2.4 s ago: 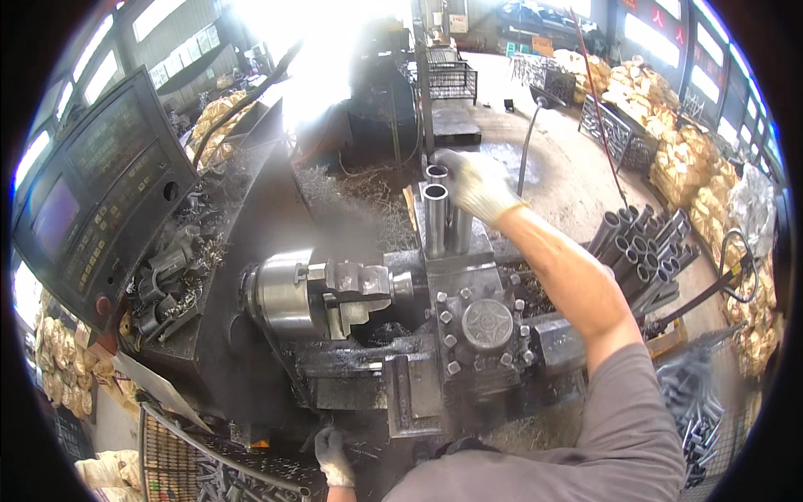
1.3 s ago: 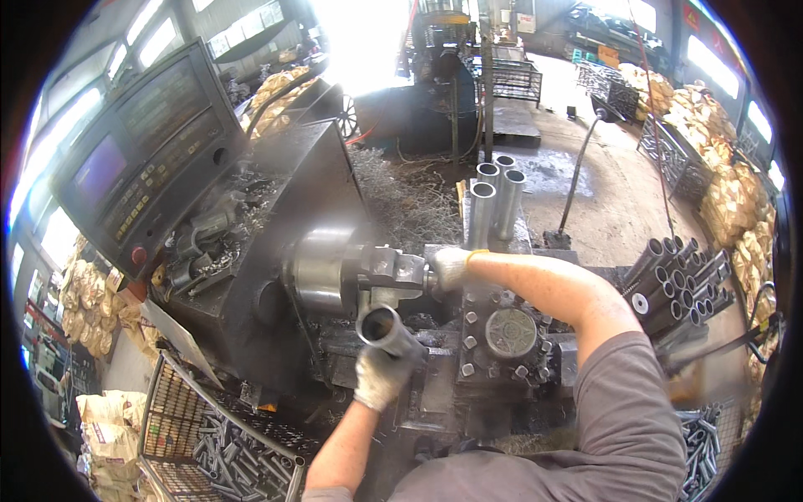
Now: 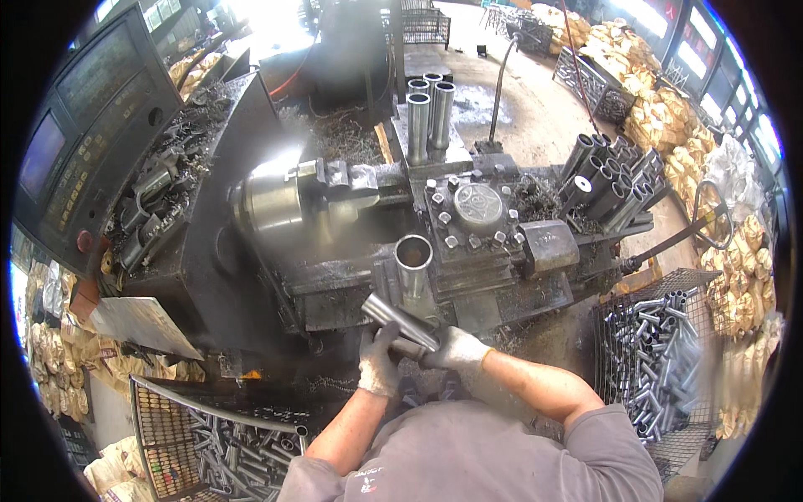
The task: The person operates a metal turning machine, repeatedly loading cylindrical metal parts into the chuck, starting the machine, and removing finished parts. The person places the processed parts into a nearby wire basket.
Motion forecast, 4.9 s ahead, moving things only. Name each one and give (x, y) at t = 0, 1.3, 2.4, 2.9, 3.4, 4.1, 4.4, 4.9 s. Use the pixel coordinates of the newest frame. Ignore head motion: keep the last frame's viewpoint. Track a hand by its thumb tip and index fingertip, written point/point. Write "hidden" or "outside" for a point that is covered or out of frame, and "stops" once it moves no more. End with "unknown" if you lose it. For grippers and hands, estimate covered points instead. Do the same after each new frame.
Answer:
steel tube with flared end: (401, 323) (498, 297) stops
steel tube with flared end: (414, 270) (367, 329) (392, 170) (386, 199) (385, 188) (388, 183) stops
metal split-sleeve half: hidden (393, 296) (383, 156) hidden hidden hidden hidden hidden
metal split-sleeve half: (406, 349) (352, 335) (391, 174) hidden hidden hidden hidden hidden
left hand: (387, 324)/(394, 319) (329, 299)/(364, 300) (371, 260)/(370, 252) (281, 381)/(286, 377) (234, 393)/(251, 397) (237, 390)/(245, 391) (179, 340)/(153, 332) (121, 212)/(100, 193)
right hand: (426, 365)/(432, 347) (406, 365)/(398, 361) (431, 173)/(412, 147) (410, 212)/(403, 191) (393, 206)/(393, 199) (405, 189)/(403, 159) (541, 199)/(538, 179) (562, 290)/(565, 276)

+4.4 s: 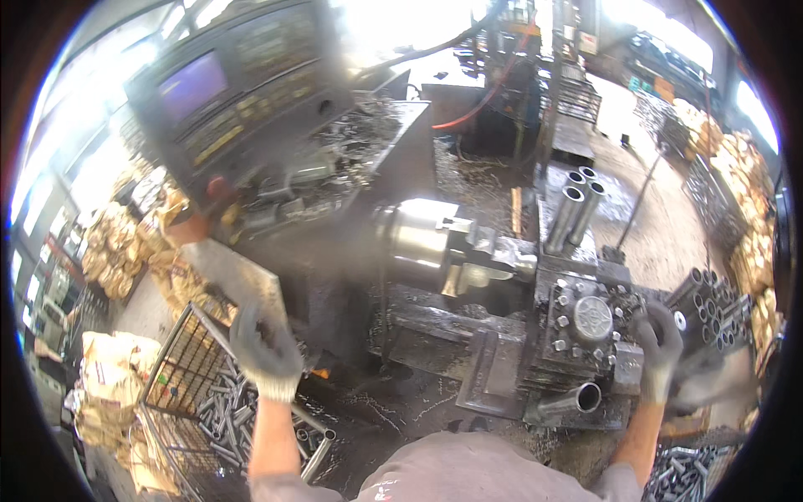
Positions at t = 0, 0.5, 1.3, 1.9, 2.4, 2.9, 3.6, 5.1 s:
steel tube with flared end: (568, 403) (568, 403) (567, 397) outside hidden hidden hidden hidden
left hand: (276, 319)/(255, 301) (262, 180)/(245, 153) (405, 494)/(400, 488) outside outside unknown
right hand: (640, 326)/(645, 307) (621, 413)/(629, 402) (546, 404)/(560, 390) outside outside unknown

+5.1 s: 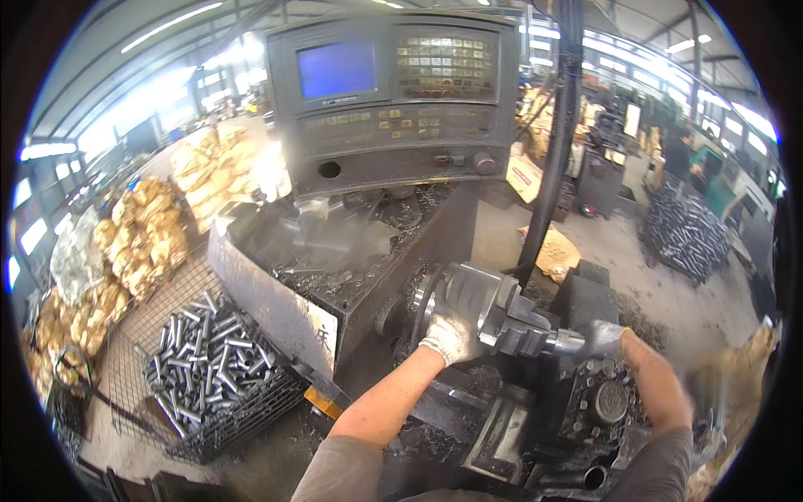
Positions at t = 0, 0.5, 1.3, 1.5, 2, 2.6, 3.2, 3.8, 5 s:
steel tube with flared end: (573, 478) (573, 478) (573, 478) (573, 478) (457, 458) (539, 384) (538, 341) (531, 336) (549, 344)
steel tube with flared end: (566, 341) (575, 396) outside hidden hidden hidden hidden hidden hidden
metal split-sleeve half: hidden (557, 403) (472, 458) (469, 458) (442, 451) hidden hidden hidden hidden
metal split-sleeve half: hidden (588, 388) (511, 463) (511, 463) (507, 456) hidden hidden hidden hidden
left hand: (483, 335)/(482, 283) (516, 411)/(527, 361) (472, 428)/(491, 441) (469, 426)/(491, 444) (469, 424)/(479, 426) (508, 399)/(505, 385) (351, 439)/(352, 438) (304, 401)/(311, 408) (443, 385)/(440, 373)
right hand: (578, 366)/(584, 349) (565, 436)/(582, 414) outside outside/(594, 497) (501, 463)/(513, 454) (543, 424)/(561, 364) (547, 367)/(553, 345) (549, 359)/(553, 339) (485, 494)/(486, 478)

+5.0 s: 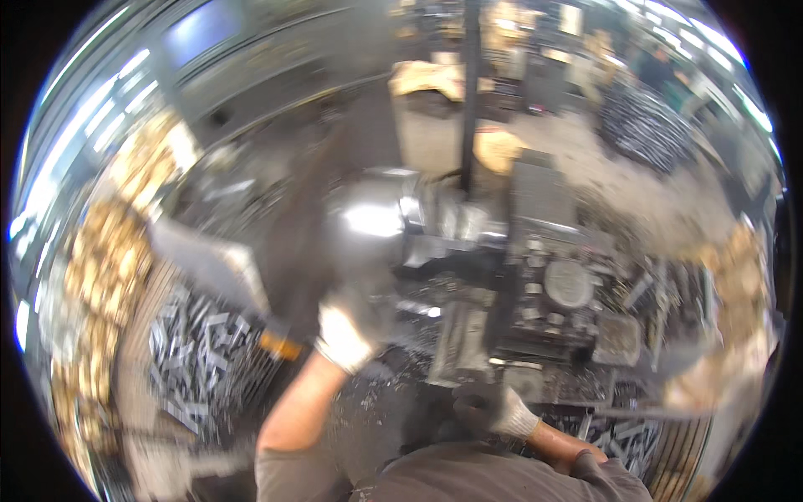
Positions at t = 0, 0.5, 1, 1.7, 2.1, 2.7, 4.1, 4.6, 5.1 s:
left hand: (380, 296)/(373, 283) outside outside outside (218, 430)/(224, 431) (190, 391)/(185, 387) outside unknown
right hand: (460, 411)/(457, 392) outside outside (223, 442)/(223, 434) (190, 336)/(199, 328) (199, 345)/(198, 334) unknown

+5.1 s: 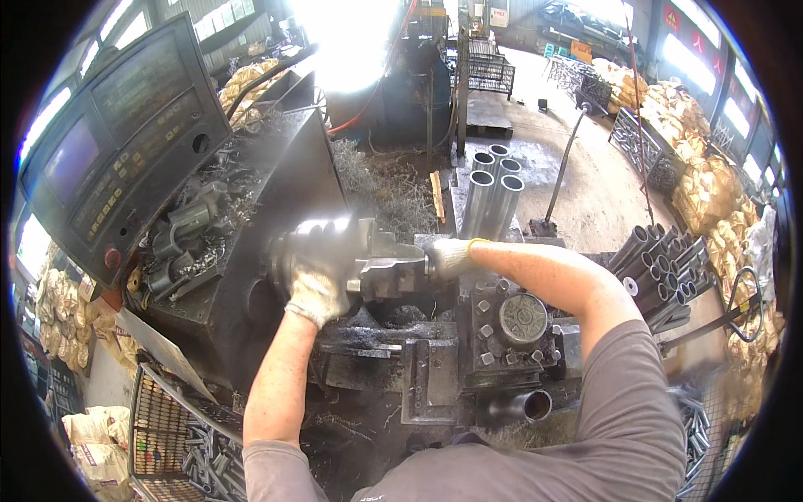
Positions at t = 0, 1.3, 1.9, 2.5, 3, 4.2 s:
steel tube with flared end: (422, 260) (410, 418) (497, 457) (522, 396) (522, 403) (522, 403)
steel tube with flared end: (519, 407) (519, 407) (519, 407) (387, 419) (358, 413) (450, 261)
metal split-sleeve half: hidden hidden (447, 400) (447, 400) (425, 394) hidden
metal split-sleeve half: hidden (409, 420) (415, 408) (364, 433) (345, 415) hidden
left hand: (354, 278)/(350, 226) (416, 401)/(416, 392) (429, 406)/(423, 381) (354, 397)/(374, 377) (313, 382)/(356, 381) (289, 408)/(293, 402)
right hand: (446, 288)/(432, 254) (423, 450)/(435, 438) (488, 473)/(487, 446) (495, 409)/(511, 385) (424, 400)/(435, 390) (477, 269)/(474, 250)

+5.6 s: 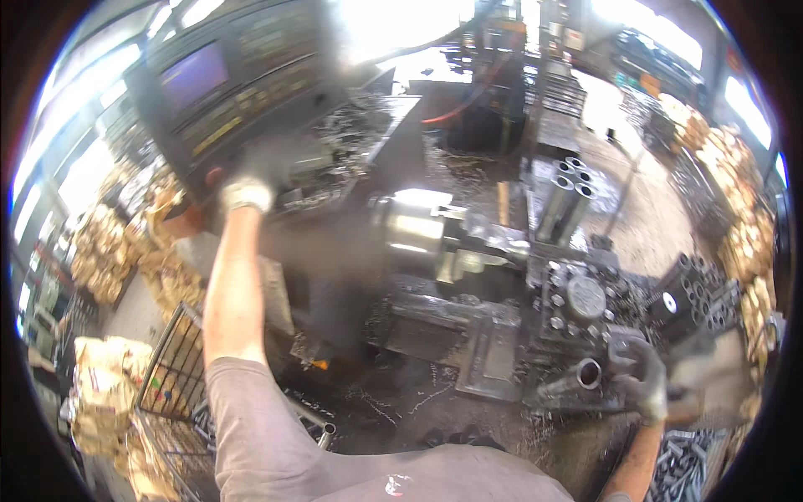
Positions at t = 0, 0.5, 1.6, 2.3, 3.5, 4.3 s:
steel tube with flared end: (571, 380) (529, 407) outside hidden hidden hidden
left hand: (268, 172)/(255, 143) (512, 431)/(504, 394) unknown
right hand: (619, 378)/(629, 341) (535, 415)/(552, 382) outside outside unknown

